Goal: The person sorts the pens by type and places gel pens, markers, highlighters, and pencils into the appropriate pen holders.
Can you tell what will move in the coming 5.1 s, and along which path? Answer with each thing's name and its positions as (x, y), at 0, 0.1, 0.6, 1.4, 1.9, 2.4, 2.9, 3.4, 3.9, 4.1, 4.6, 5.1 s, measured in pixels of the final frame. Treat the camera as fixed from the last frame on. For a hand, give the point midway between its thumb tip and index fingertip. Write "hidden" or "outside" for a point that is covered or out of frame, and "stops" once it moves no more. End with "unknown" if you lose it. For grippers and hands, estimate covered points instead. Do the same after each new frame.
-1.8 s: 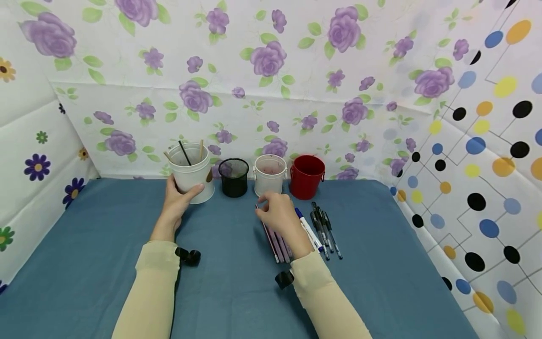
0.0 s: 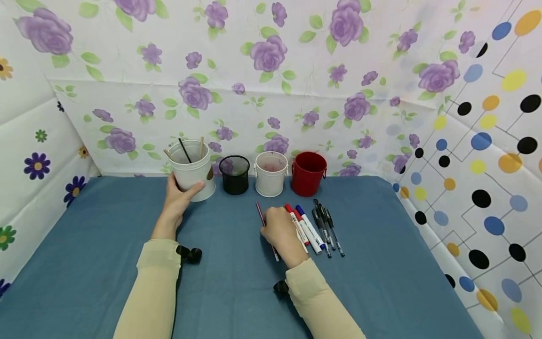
red pencil: (267, 232) (265, 233) (262, 235) (254, 229) (253, 220) (252, 211) (252, 204) (250, 199) (249, 196) (246, 191) (245, 170) (231, 143)
right hand: (259, 224) (259, 226) (256, 230) (249, 226) (248, 218) (249, 211) (248, 205) (246, 201) (245, 198) (243, 193) (242, 172) (229, 146)

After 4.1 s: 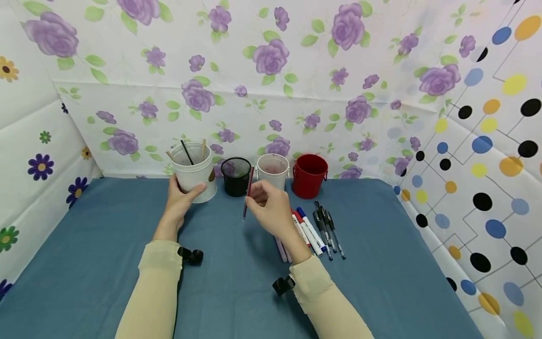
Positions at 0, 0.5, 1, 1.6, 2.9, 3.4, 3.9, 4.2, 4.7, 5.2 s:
red pencil: (248, 193) (247, 172) (233, 145) (213, 124) (191, 142) (189, 152) (175, 157) stops
left hand: (191, 176) (191, 176) (191, 176) (191, 176) (190, 175) (191, 175) (191, 175) (191, 176) (186, 172) (179, 164)
right hand: (245, 194) (244, 174) (231, 148) (213, 128) (191, 149) (191, 149) (213, 145) (232, 148) (255, 159) (272, 172)

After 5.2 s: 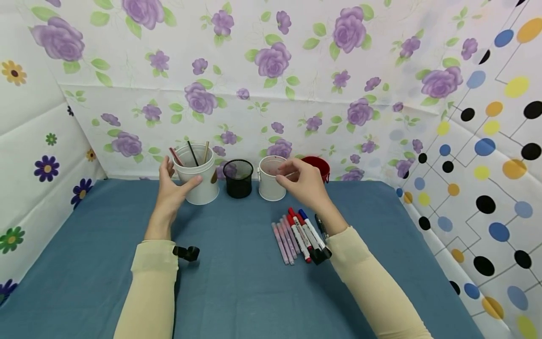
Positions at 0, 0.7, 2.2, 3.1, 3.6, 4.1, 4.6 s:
left hand: (182, 166) (182, 153) (233, 166) (234, 173) stops
right hand: (274, 174) (283, 190) (285, 198) stops

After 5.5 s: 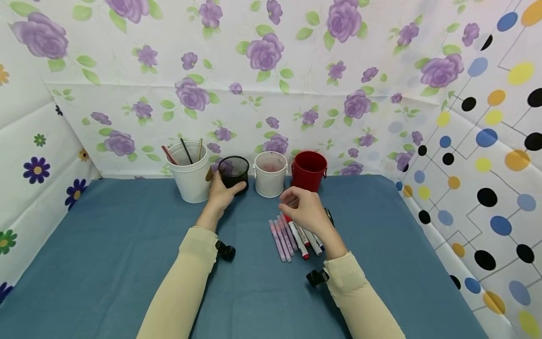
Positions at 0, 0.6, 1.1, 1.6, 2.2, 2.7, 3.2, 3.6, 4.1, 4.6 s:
pink highlighter: (277, 241) (277, 241) (276, 241) (274, 242) (268, 234) (261, 198) (248, 161) (241, 160) (235, 163) (233, 167)
right hand: (276, 203) (272, 218) (270, 227) (267, 233) (261, 226) (257, 191) (246, 155) (238, 151) (232, 157) (231, 163)

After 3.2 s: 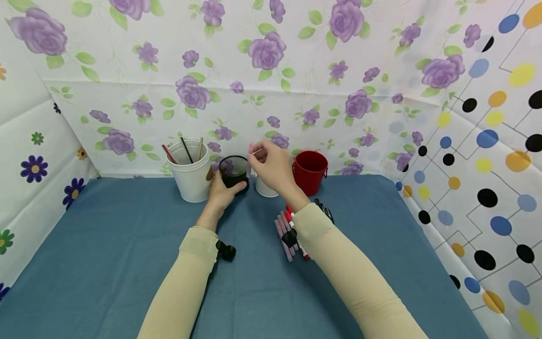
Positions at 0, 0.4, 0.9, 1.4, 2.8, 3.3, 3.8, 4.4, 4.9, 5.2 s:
pink highlighter: (250, 161) (242, 159) (236, 163) (234, 166) stops
pink highlighter: (284, 242) (284, 242) (284, 242) (284, 242) (284, 242) (284, 242) (277, 241) (273, 243) (271, 242) (267, 240)
right hand: (247, 155) (239, 151) (233, 156) (232, 162) (267, 189) (274, 219) (278, 227) (271, 235) (266, 237) (265, 234)

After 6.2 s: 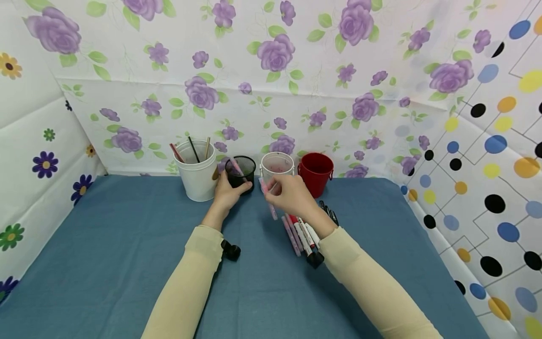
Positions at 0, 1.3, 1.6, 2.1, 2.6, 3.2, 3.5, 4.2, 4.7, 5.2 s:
pink highlighter: (268, 200) (244, 157) (241, 157) (240, 161) (240, 164) stops
right hand: (264, 192) (241, 149) (239, 150) (237, 157) (237, 163) (238, 164) (243, 163) (266, 193) (277, 211) (281, 220)

